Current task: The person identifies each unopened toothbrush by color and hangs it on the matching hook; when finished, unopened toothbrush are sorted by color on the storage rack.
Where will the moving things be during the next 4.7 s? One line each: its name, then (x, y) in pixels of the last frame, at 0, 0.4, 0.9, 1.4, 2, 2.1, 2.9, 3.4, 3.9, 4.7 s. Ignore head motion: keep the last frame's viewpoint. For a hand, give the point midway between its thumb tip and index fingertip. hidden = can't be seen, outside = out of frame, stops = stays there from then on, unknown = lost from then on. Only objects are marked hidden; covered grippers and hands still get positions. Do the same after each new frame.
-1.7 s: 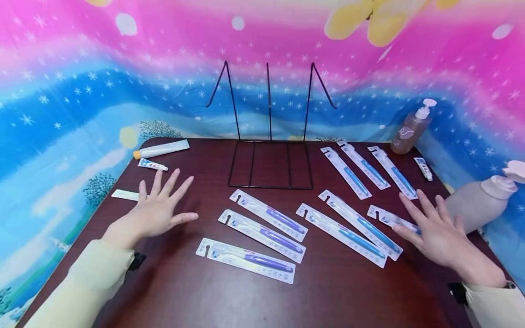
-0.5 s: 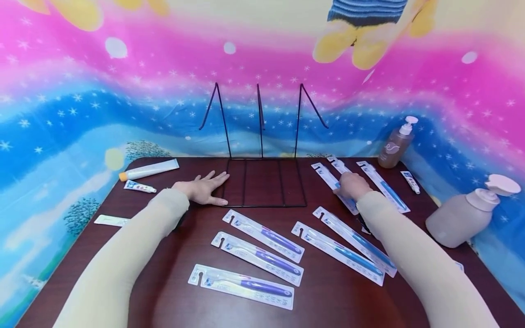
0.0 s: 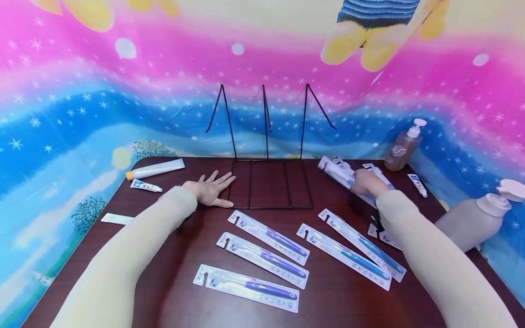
packaged blue toothbrush: (348, 181) (375, 163) (365, 161) (341, 165) (319, 142) (316, 135) (309, 121) stops
packaged blue toothbrush: (345, 166) (345, 166) (345, 166) (345, 166) (345, 166) (345, 166) (345, 166) (345, 166) (345, 166) (359, 183)
right hand: (349, 184) (366, 168) (358, 168) (334, 172) (311, 144) (308, 138) (303, 130) (347, 146) (354, 175) (356, 182)

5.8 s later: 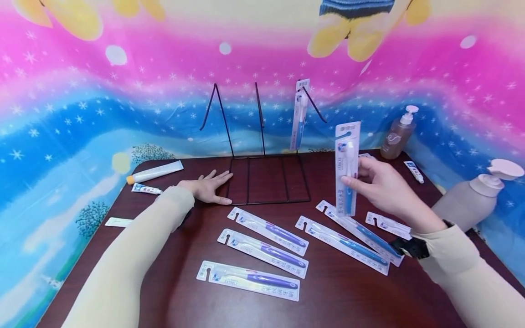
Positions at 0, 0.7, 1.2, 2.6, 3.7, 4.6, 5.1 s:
packaged blue toothbrush: (347, 169) (326, 155) (311, 131) (300, 123) stops
packaged blue toothbrush: (383, 172) (383, 172) (383, 172) (383, 172) hidden (359, 157) (340, 162)
right hand: (338, 170) (317, 154) (304, 129) (371, 158) unknown

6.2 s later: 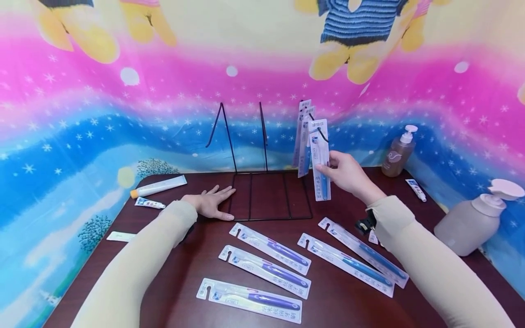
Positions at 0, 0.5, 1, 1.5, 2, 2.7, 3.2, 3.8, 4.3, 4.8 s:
packaged blue toothbrush: (320, 160) (312, 150) (310, 148) stops
packaged blue toothbrush: (378, 238) (378, 238) (378, 238) (378, 238) (378, 238) (415, 252) (417, 249) (382, 187) (341, 179) (327, 172)
right hand: (312, 161) (305, 151) (302, 150) (311, 158) (365, 205) (399, 246) (401, 245) (372, 183) (332, 174) (318, 164)

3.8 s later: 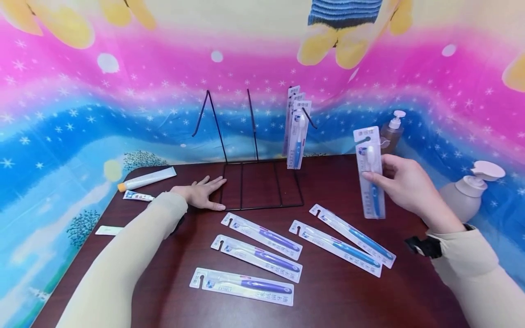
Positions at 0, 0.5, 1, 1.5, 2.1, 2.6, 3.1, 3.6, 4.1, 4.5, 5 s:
packaged blue toothbrush: (370, 173) (329, 166) (315, 159) (304, 146) (301, 142) stops
packaged blue toothbrush: (353, 236) (353, 236) (353, 236) (353, 236) (353, 236) (353, 236) (353, 236) (352, 234) (353, 197) (331, 172) (318, 162)
right hand: (361, 170) (321, 162) (307, 152) (297, 142) (294, 140) (308, 159) (335, 218) (337, 227) (345, 199) (323, 171) (310, 159)

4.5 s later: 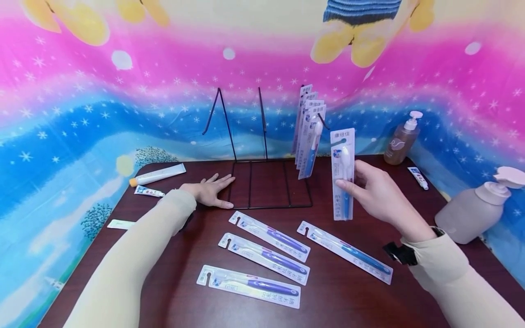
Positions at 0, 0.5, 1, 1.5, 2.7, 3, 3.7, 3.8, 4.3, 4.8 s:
packaged blue toothbrush: (343, 174) (330, 164) (325, 158) (319, 149) (314, 149) stops
packaged blue toothbrush: (345, 251) (345, 251) (345, 251) (345, 251) (345, 251) (344, 251) (350, 231) (352, 219) (338, 175) (330, 165)
right hand: (335, 173) (322, 160) (315, 153) (308, 146) (320, 222) (327, 242) (337, 226) (338, 215) (328, 169) (320, 158)

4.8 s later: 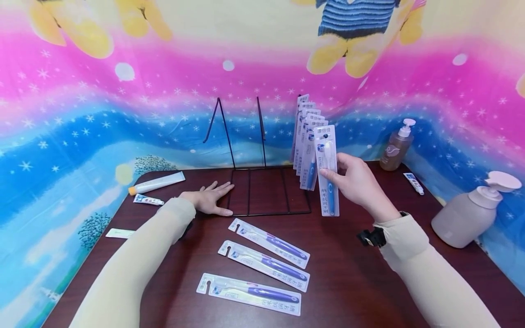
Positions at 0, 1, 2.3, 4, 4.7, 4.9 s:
packaged blue toothbrush: (327, 170) (318, 162) (316, 158) stops
packaged purple toothbrush: (269, 243) (269, 243) (268, 241) (273, 179) (267, 167) (265, 158)
right hand: (317, 164) (307, 158) (270, 234) (264, 178) (259, 164) (258, 155)

